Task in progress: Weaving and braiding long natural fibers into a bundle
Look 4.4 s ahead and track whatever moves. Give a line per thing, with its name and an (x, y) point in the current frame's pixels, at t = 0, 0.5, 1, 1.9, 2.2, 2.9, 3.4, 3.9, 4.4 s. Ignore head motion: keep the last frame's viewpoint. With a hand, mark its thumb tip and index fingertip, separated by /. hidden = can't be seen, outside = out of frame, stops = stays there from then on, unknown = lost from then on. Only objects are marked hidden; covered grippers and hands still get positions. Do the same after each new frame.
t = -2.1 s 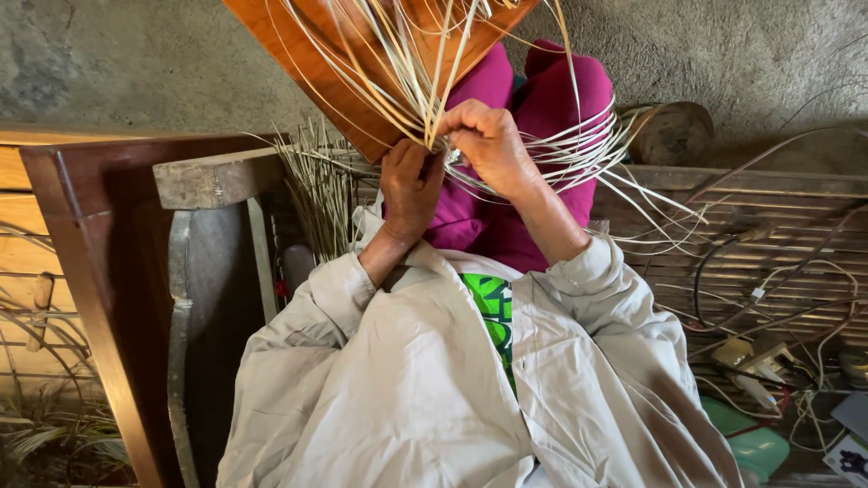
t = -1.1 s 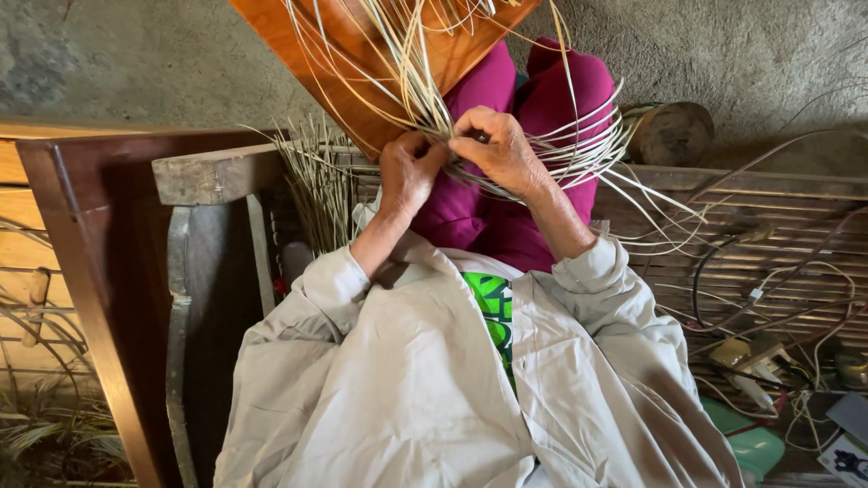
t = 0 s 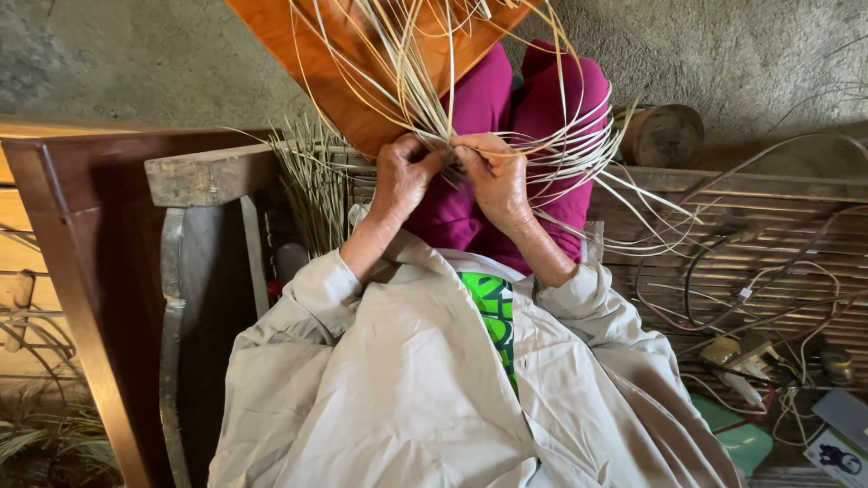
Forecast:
left hand: (451, 158)/(445, 155) (452, 157)/(450, 148) (456, 149)/(448, 144) (441, 145)/(433, 144) (412, 169)/(411, 177) (445, 170)/(437, 164) (440, 169)/(439, 164) (443, 164)/(441, 162) (450, 167)/(447, 164)
right hand: (457, 150)/(450, 144) (457, 153)/(453, 146) (457, 155)/(455, 148) (447, 169)/(443, 147) (439, 171)/(437, 149) (438, 173)/(460, 168) (434, 156)/(425, 145) (447, 182)/(446, 179) (457, 182)/(453, 176)

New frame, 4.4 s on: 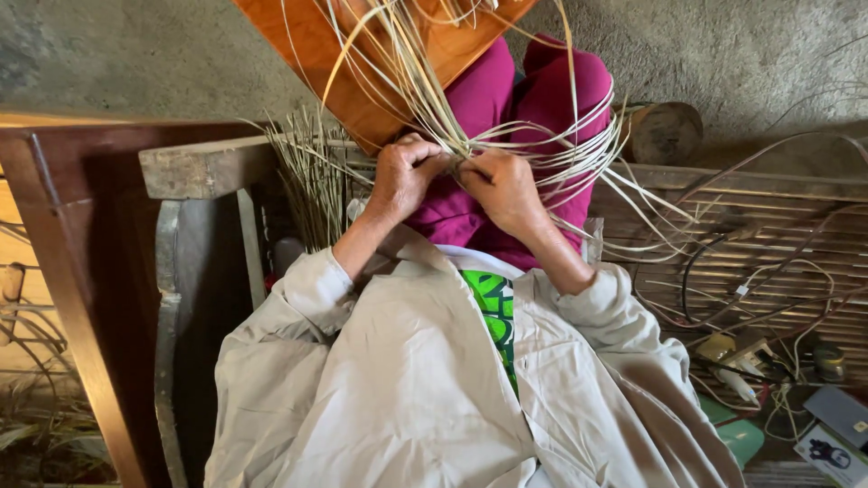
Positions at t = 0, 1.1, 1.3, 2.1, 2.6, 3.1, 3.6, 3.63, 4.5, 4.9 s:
right hand: (460, 178)/(456, 172) (468, 162)/(447, 140) (458, 142)/(448, 122) (451, 142)/(454, 139) (450, 146)/(451, 143) (458, 162)/(454, 156) (455, 191)/(458, 185) (455, 192)/(460, 185) (461, 190)/(466, 195) (467, 161)/(455, 148)

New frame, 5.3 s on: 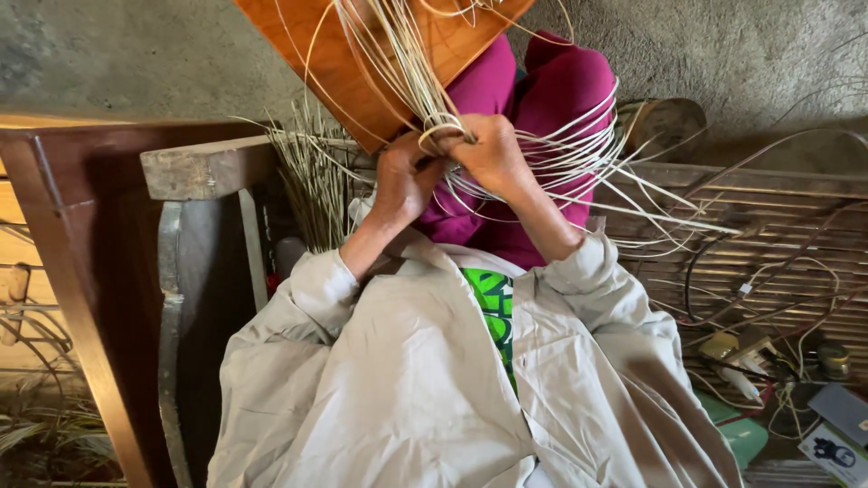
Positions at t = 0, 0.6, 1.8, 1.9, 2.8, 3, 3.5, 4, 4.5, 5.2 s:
single long pale fiber strand: hidden hidden hidden hidden hidden hidden (456, 58) (460, 148) (480, 151) (516, 152)
right hand: (443, 147)/(437, 139) (473, 181)/(474, 171) (458, 199)/(450, 179) (458, 199)/(450, 178) (474, 28)/(476, 11) (471, 18)/(475, 7) (482, 99)/(482, 105) (457, 176)/(467, 154) (550, 192)/(547, 193) (526, 164)/(525, 160)

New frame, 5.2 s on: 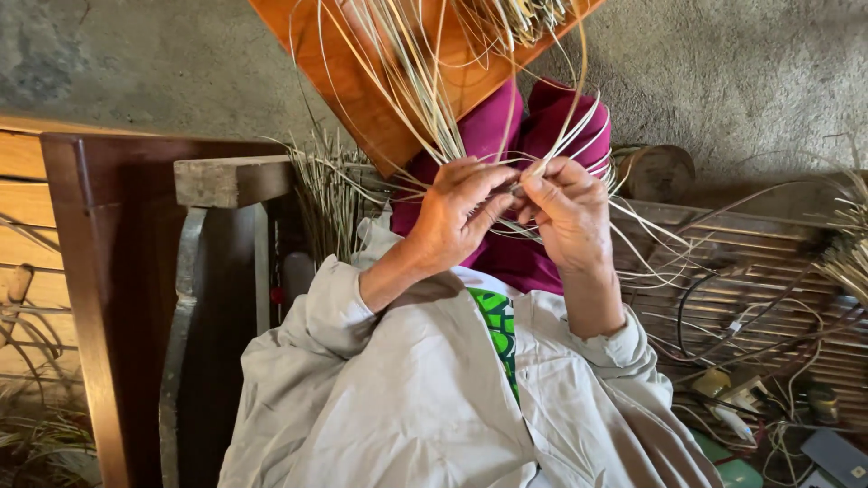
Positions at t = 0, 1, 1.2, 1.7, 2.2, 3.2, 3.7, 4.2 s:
single long pale fiber strand: (522, 169) (494, 159) (472, 165) (511, 132) (506, 123) hidden hidden hidden
left hand: (512, 204)/(513, 175) (480, 193)/(493, 180) (473, 179)/(468, 171) (329, 145)/(324, 157) (454, 178)/(452, 177) (449, 176)/(449, 176) (446, 184)/(445, 174) (449, 183)/(456, 183)
right hand: (532, 180)/(531, 176) (528, 175)/(513, 164) (489, 181)/(487, 186) (756, 107)/(750, 112) (467, 212)/(462, 192) (453, 170)/(454, 169) (455, 174)/(446, 165) (456, 185)/(464, 191)

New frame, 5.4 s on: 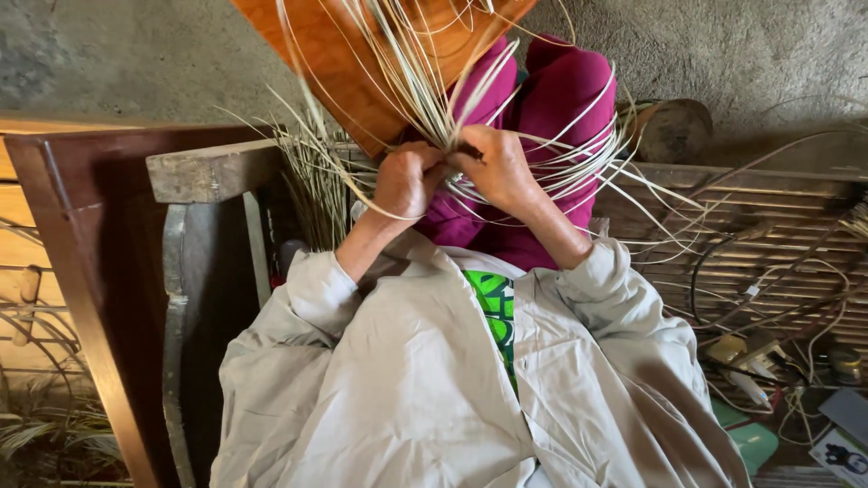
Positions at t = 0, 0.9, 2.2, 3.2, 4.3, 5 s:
braided bundle of pale fibers: (450, 157) (450, 163) (453, 168) (450, 170) (458, 175) (449, 171)
single long pale fiber strand: hidden hidden hidden (452, 100) (478, 152) hidden
left hand: (450, 167)/(452, 166) (445, 157)/(443, 166) (265, 35)/(251, 34) (448, 139)/(447, 137) (477, 166)/(467, 164) (436, 171)/(436, 168)
right hand: (450, 163)/(447, 150) (429, 198)/(442, 171) (462, 193)/(483, 193) (458, 148)/(453, 145) (489, 172)/(483, 169) (484, 186)/(474, 179)

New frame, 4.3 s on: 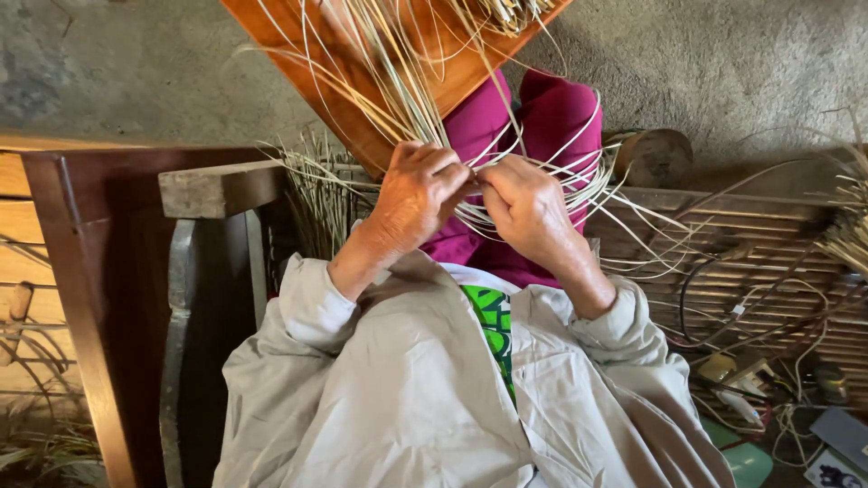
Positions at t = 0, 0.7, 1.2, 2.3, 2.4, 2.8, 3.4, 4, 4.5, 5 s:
left hand: (476, 179)/(466, 177) (437, 184)/(436, 181) (441, 185)/(437, 185) (445, 188)/(439, 177) (446, 187)/(439, 180) (443, 187)/(443, 187) (450, 186)/(447, 187) (447, 184)/(443, 182) (446, 188)/(441, 192) (443, 190)/(437, 193)
right hand: (487, 185)/(482, 182) (482, 198)/(473, 191) (452, 203)/(457, 184) (444, 175)/(435, 167) (444, 175)/(435, 168) (449, 187)/(447, 194) (445, 222)/(442, 190) (505, 206)/(499, 183) (438, 170)/(447, 129) (447, 162)/(454, 161)

